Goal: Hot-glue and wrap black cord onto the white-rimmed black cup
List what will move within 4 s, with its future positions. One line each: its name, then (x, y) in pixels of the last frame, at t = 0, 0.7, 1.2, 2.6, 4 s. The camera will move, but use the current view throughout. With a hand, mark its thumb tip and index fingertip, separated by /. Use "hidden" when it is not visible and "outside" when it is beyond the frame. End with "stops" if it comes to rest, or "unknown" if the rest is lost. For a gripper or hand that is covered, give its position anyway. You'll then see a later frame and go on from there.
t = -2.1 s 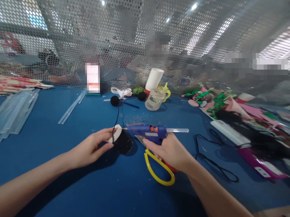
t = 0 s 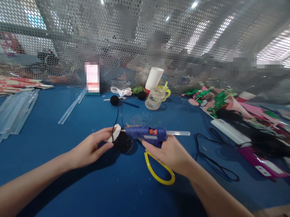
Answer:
blue hot glue gun: (150, 134) (147, 131) (147, 140) (149, 126) hidden
thin black craft cord: (116, 122) (115, 122) (114, 122) (114, 123) (127, 130)
left hand: (114, 143)/(111, 148) (113, 142)/(112, 147) (113, 142)/(111, 146) (113, 144)/(112, 148) (114, 144)/(118, 145)
right hand: (144, 142)/(153, 154) (143, 138)/(148, 147) (145, 149)/(141, 151) (144, 134)/(148, 141) (132, 118)/(131, 124)

